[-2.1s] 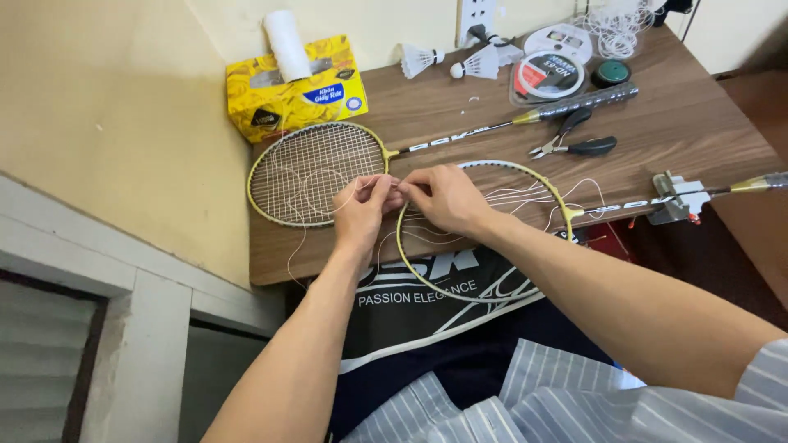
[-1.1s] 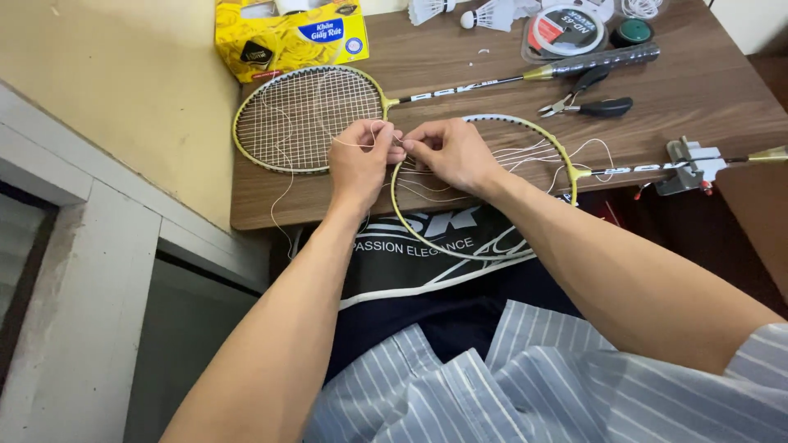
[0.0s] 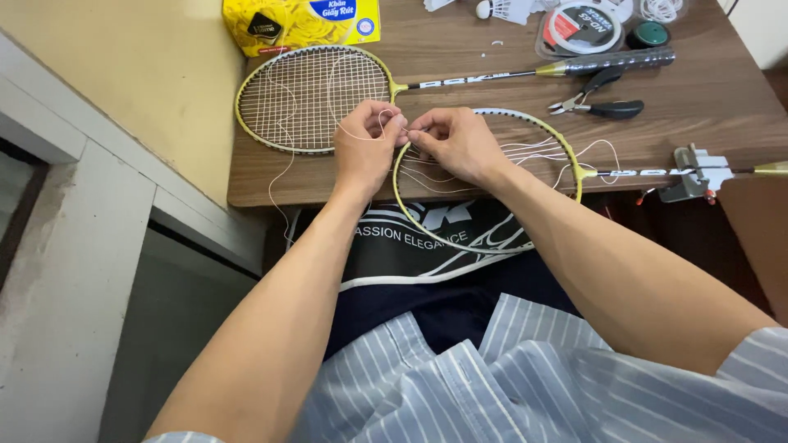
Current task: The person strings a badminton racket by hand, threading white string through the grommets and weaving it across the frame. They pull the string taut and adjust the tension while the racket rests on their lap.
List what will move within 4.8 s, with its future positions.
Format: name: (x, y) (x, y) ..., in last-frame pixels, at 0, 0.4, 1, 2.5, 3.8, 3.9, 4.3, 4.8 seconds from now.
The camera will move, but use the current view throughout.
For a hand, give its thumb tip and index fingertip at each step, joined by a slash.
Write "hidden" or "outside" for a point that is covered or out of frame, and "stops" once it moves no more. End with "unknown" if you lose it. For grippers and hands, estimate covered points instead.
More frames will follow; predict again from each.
white racket string: (403, 130) (404, 128) (421, 149) (424, 150) (407, 129) stops
right hand: (413, 135)/(413, 136) (414, 134)/(412, 133) (567, 86)/(559, 83) (623, 238)/(625, 235) (439, 146)/(435, 134) (438, 146)/(436, 136) (433, 156)/(429, 144) (432, 155)/(426, 144)

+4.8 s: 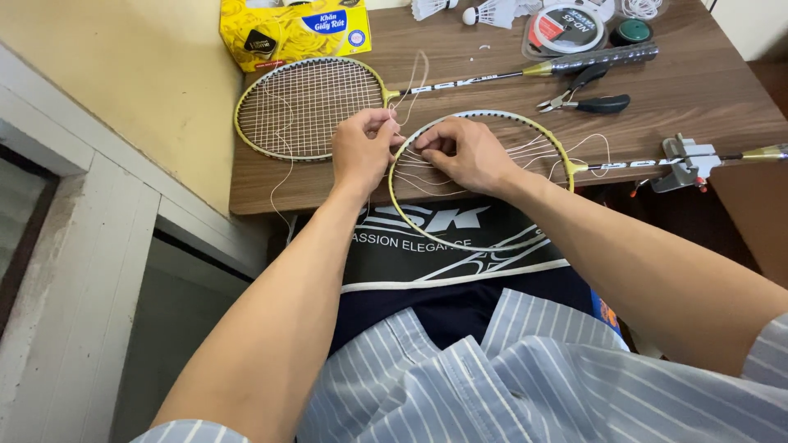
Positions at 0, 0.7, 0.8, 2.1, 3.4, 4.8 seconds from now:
right hand: (424, 156)/(418, 146) (425, 156)/(420, 146) (425, 156)/(419, 146) (425, 157)/(420, 147) (427, 143)/(427, 139) (402, 125)/(408, 118)

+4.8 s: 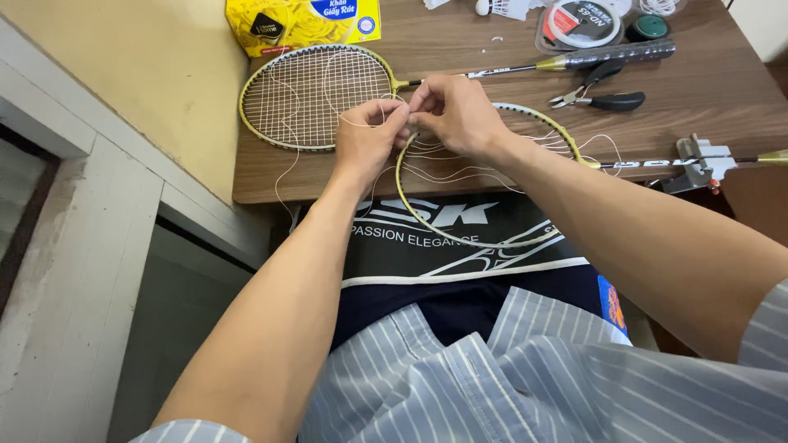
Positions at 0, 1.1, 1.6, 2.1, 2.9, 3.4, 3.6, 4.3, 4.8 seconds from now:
left hand: (406, 107)/(409, 106) (408, 120)/(407, 108) (409, 122)/(409, 110) (410, 123)/(409, 113) stops
right hand: (411, 116)/(416, 109) (428, 133)/(430, 128) (425, 137)/(425, 132) stops

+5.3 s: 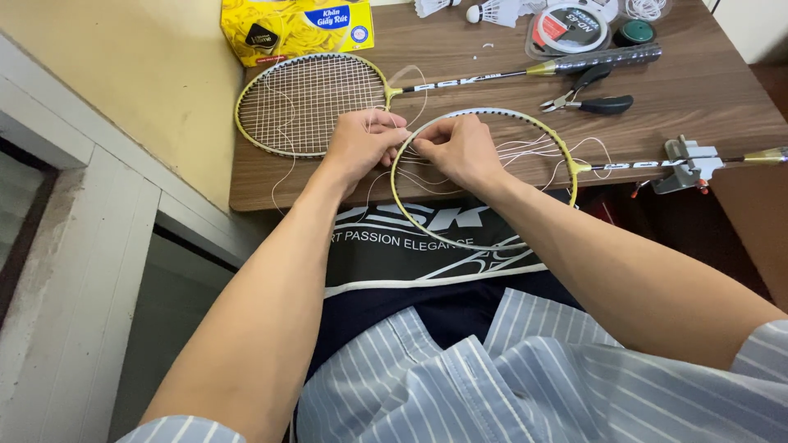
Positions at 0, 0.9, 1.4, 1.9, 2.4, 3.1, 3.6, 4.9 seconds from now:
white racket string: (410, 128) (428, 137) (489, 123) (514, 124) (511, 122) (502, 99) (511, 98) (506, 104)
left hand: (406, 134)/(405, 126) (411, 129)/(405, 113) (388, 113)/(390, 105) (395, 131)/(396, 123) (396, 127)/(395, 119) (417, 91)/(420, 89) (405, 80)/(409, 74) (465, 81)/(462, 57)
right hand: (416, 143)/(422, 142) (452, 134)/(454, 130) (680, 84)/(677, 83) (778, 66)/(764, 66) outside/(762, 19) (729, 63)/(706, 58) (657, 54)/(654, 59) (568, 60)/(559, 67)

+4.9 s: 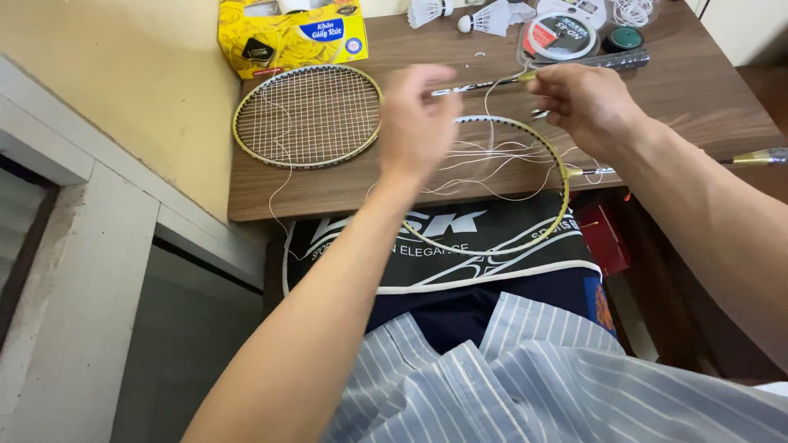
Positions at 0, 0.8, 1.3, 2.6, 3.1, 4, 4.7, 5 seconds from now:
white racket string: (490, 113) (524, 145) stops
left hand: (448, 93)/(444, 71) (517, 132)/(515, 128) (518, 138)/(517, 135) (521, 131)/(520, 133) (522, 137)/(523, 135) (524, 133)/(522, 136) (521, 132)/(517, 131) (518, 132)/(517, 130)
right hand: (548, 70)/(539, 77) (545, 115)/(541, 116) (538, 132)/(534, 137) (532, 135)/(530, 136) (530, 137)/(530, 135) (534, 133)/(532, 134) (541, 132)/(534, 133) (551, 140)/(532, 133)

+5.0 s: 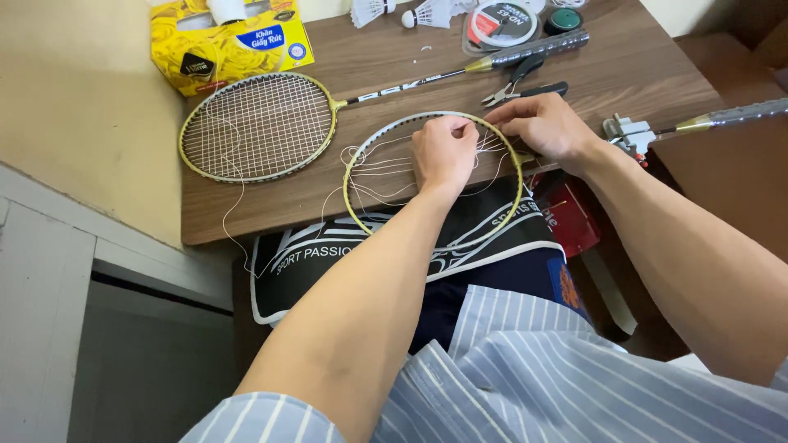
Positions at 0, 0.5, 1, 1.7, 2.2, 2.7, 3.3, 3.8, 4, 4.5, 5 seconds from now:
left hand: (472, 124)/(471, 122) (477, 126)/(480, 130) (477, 125)/(475, 123) (480, 124)/(477, 121) (482, 124)/(477, 123) (488, 124)/(476, 124) (429, 109)/(422, 94) (365, 158)/(363, 141) (361, 154)/(359, 139) (358, 153)/(357, 140) (354, 154)/(355, 145)
right hand: (505, 129)/(487, 124) (506, 126)/(487, 120) (500, 124)/(486, 122) (498, 122)/(485, 121) (489, 122)/(482, 125) (490, 119)/(493, 129) (623, 70)/(601, 66) (568, 120)/(575, 110) (570, 128)/(576, 118) (643, 84)/(656, 89) unknown

